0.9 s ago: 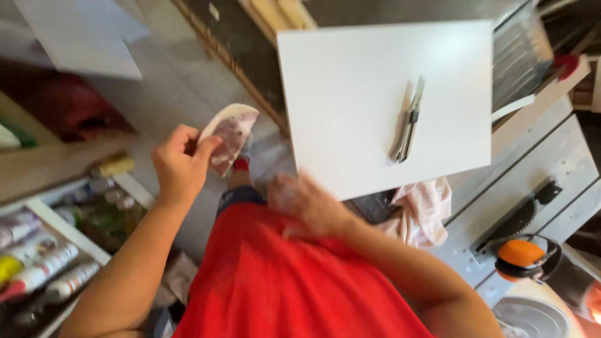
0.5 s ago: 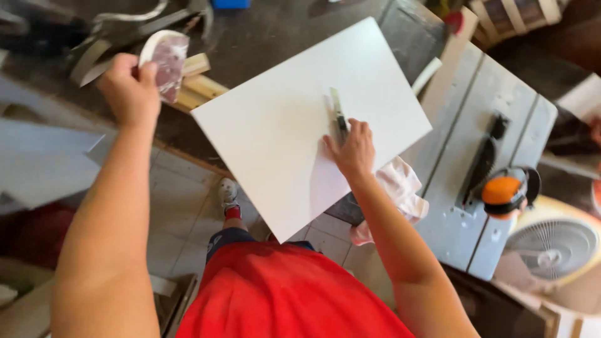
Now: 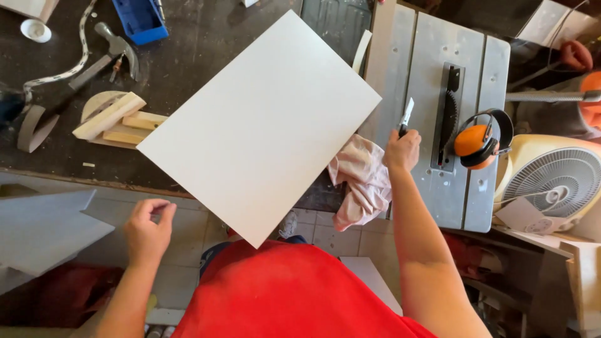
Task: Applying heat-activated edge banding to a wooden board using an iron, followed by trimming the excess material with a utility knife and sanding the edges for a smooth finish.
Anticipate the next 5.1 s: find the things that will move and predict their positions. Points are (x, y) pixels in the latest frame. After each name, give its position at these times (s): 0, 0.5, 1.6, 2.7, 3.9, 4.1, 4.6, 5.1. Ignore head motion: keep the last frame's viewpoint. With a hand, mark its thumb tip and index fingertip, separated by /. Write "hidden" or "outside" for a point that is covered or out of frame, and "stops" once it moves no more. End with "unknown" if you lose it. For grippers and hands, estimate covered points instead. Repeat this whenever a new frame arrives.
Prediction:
white rectangular board: (261, 127) (261, 127) (196, 89) (268, 141) (290, 123) (291, 126) stops
utility knife: (404, 124) (390, 156) (390, 156) (390, 156) (390, 156) (390, 156) (408, 139) (204, 232)
left hand: (174, 204)/(165, 203) (192, 209)/(187, 206) (120, 233)/(96, 222) (200, 214)/(206, 202) (217, 207)/(238, 191) (215, 210)/(237, 194) (208, 216)/(207, 215) (218, 219)/(225, 216)
right hand: (391, 133)/(402, 136) (359, 117)/(387, 103) outside (323, 58)/(324, 48) (357, 85)/(362, 68) (387, 132)/(403, 126) (396, 144)/(404, 144) (232, 238)/(231, 223)

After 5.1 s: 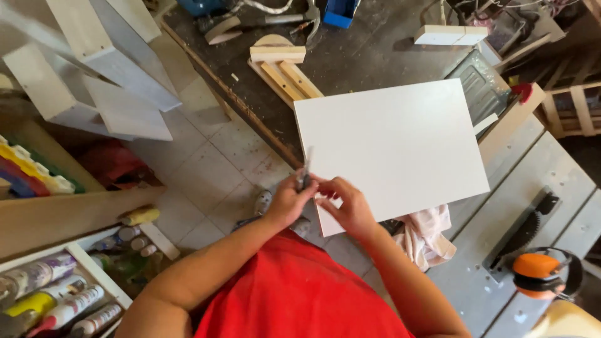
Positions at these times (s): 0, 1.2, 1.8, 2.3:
utility knife: (304, 177) (281, 92) (281, 102) (280, 113)
left hand: (314, 176)/(318, 177) (291, 89)/(267, 89) (284, 98)/(269, 97) (285, 110)/(270, 112)
right hand: (317, 196)/(324, 185) (362, 105)/(373, 89) (364, 99)/(376, 84) (364, 97)/(376, 82)

